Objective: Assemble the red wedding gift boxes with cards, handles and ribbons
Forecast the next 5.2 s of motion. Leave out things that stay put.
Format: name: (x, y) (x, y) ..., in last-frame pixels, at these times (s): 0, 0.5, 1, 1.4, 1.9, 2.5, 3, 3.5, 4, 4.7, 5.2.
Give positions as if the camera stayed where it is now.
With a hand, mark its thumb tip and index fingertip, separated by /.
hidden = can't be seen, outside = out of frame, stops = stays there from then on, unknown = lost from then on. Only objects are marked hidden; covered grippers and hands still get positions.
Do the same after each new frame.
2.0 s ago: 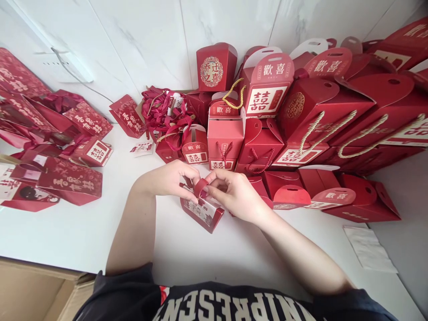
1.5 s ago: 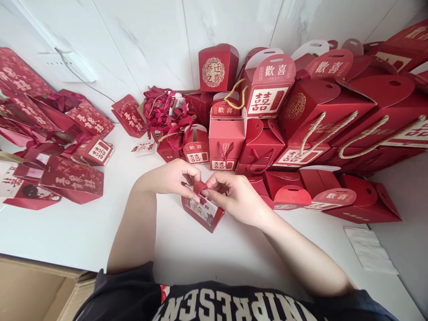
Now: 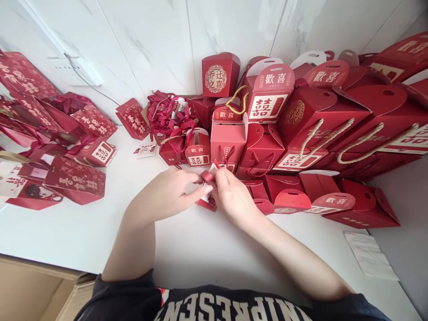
left hand: (208, 188)/(197, 196) (205, 185)/(194, 192) (203, 191)/(195, 194) (207, 187)/(201, 191) (205, 183)/(196, 189) (205, 186)/(199, 192) (205, 184)/(194, 190) (204, 184)/(194, 190) (203, 185)/(194, 191) (205, 191)/(204, 184) (210, 187)/(197, 191)
right hand: (212, 182)/(209, 183) (212, 180)/(210, 174) (209, 192)/(206, 182) (213, 179)/(216, 182) (215, 185)/(218, 187) (210, 191)/(218, 190) (214, 186)/(221, 190) (216, 185)/(219, 190) (212, 187)/(218, 189) (221, 184)/(217, 184) (222, 183)/(202, 179)

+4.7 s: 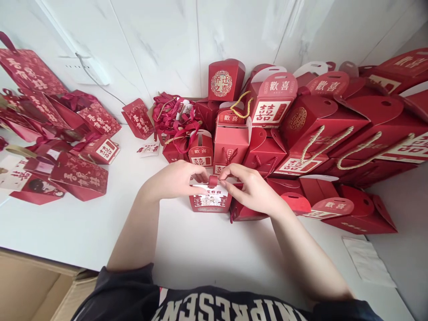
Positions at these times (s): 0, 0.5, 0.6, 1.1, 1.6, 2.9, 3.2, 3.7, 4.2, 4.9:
left hand: (208, 191)/(207, 184) (213, 187)/(200, 191) (213, 187)/(201, 191) (208, 190)/(202, 188) (202, 188)/(201, 190) (213, 176)/(210, 177) (212, 182)/(200, 184) (210, 182)/(196, 183) (210, 183)/(197, 187) unknown
right hand: (225, 184)/(220, 184) (226, 183)/(207, 178) (224, 183)/(206, 178) (224, 188)/(220, 185) (221, 188)/(215, 190) (223, 175)/(219, 172) (221, 179)/(217, 181) (220, 183)/(220, 184) (215, 185)/(215, 187) (224, 217)/(208, 213)

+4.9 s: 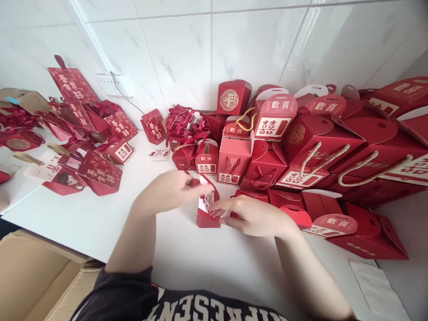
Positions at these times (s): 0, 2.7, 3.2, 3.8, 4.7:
red gift box with white cartoon couple card: (208, 205) (128, 146) stops
red floral gift box with gold characters: (154, 127) (154, 127) (157, 120) (131, 89) (218, 188)
small white card with red print: (160, 153) (161, 131) hidden hidden hidden
right hand: (223, 219)/(209, 215) (255, 182)/(247, 182) (254, 178)/(246, 179) (254, 181)/(246, 181) (230, 190)/(218, 187)

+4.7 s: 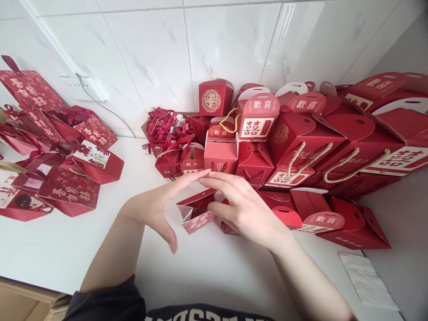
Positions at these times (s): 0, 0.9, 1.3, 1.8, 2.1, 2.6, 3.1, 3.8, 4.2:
red floral gift box with gold characters: (199, 210) (200, 187) (195, 188) (194, 191) (191, 210) (191, 208) (192, 206) (194, 205) (190, 214)
left hand: (179, 250)/(207, 171) (174, 192)/(190, 179) (179, 192)/(196, 178) (180, 193)/(195, 181) (189, 193)/(194, 195) (185, 201)/(199, 193) (185, 197)/(199, 190) (187, 195)/(195, 194) (181, 197)/(193, 195)
right hand: (216, 204)/(203, 202) (224, 214)/(210, 216) (219, 207)/(207, 206) (218, 207)/(202, 207) (210, 211)/(211, 213) (216, 214)/(212, 222) (212, 211)/(210, 216) (211, 199)/(201, 196) (200, 223)/(200, 224)

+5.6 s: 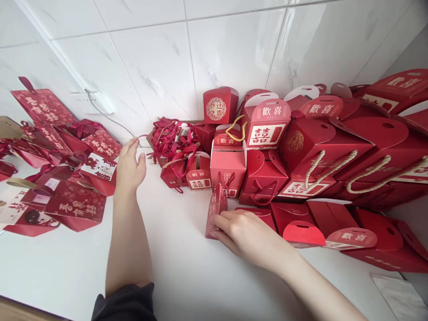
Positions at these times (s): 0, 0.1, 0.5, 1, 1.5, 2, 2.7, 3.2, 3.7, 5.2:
red strap handle with gold stud: (142, 136) (147, 132) (228, 162) (238, 166) (241, 168) (242, 169) (242, 204) (242, 201) (241, 202) (243, 225)
left hand: (145, 153)/(142, 137) (149, 151)/(146, 134) (199, 189)/(208, 157) (210, 195)/(223, 164) (213, 192)/(226, 164) (211, 191)/(226, 167) (235, 213)/(245, 198) (230, 209)/(248, 197) (229, 208)/(248, 200) (233, 225)/(240, 223)
right hand: (215, 231)/(221, 235) (215, 232)/(220, 235) (259, 190)/(244, 182) (250, 204)/(244, 181) (250, 205)/(242, 186) (253, 192)/(240, 197) (248, 212)/(253, 227) (243, 217)/(242, 218) (246, 214)/(243, 222) (246, 226)/(245, 224)

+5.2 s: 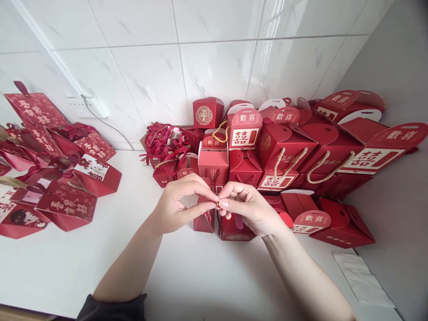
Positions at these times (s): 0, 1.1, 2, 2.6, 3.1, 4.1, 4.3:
red floral gift box with gold characters: (205, 217) (196, 210) (193, 222) (193, 229) stops
red strap handle with gold stud: (218, 203) hidden (197, 203) (194, 207) stops
small red box with dark red cord handle: (237, 225) (232, 237) (230, 244) stops
left hand: (211, 204)/(216, 201) (189, 196)/(198, 190) (195, 204)/(198, 208) (195, 210)/(194, 215) stops
right hand: (220, 202)/(220, 203) (215, 198)/(210, 201) (208, 206)/(207, 210) (207, 211)/(204, 214) (208, 210)/(206, 212) (205, 212)/(201, 215) (204, 210)/(204, 213)

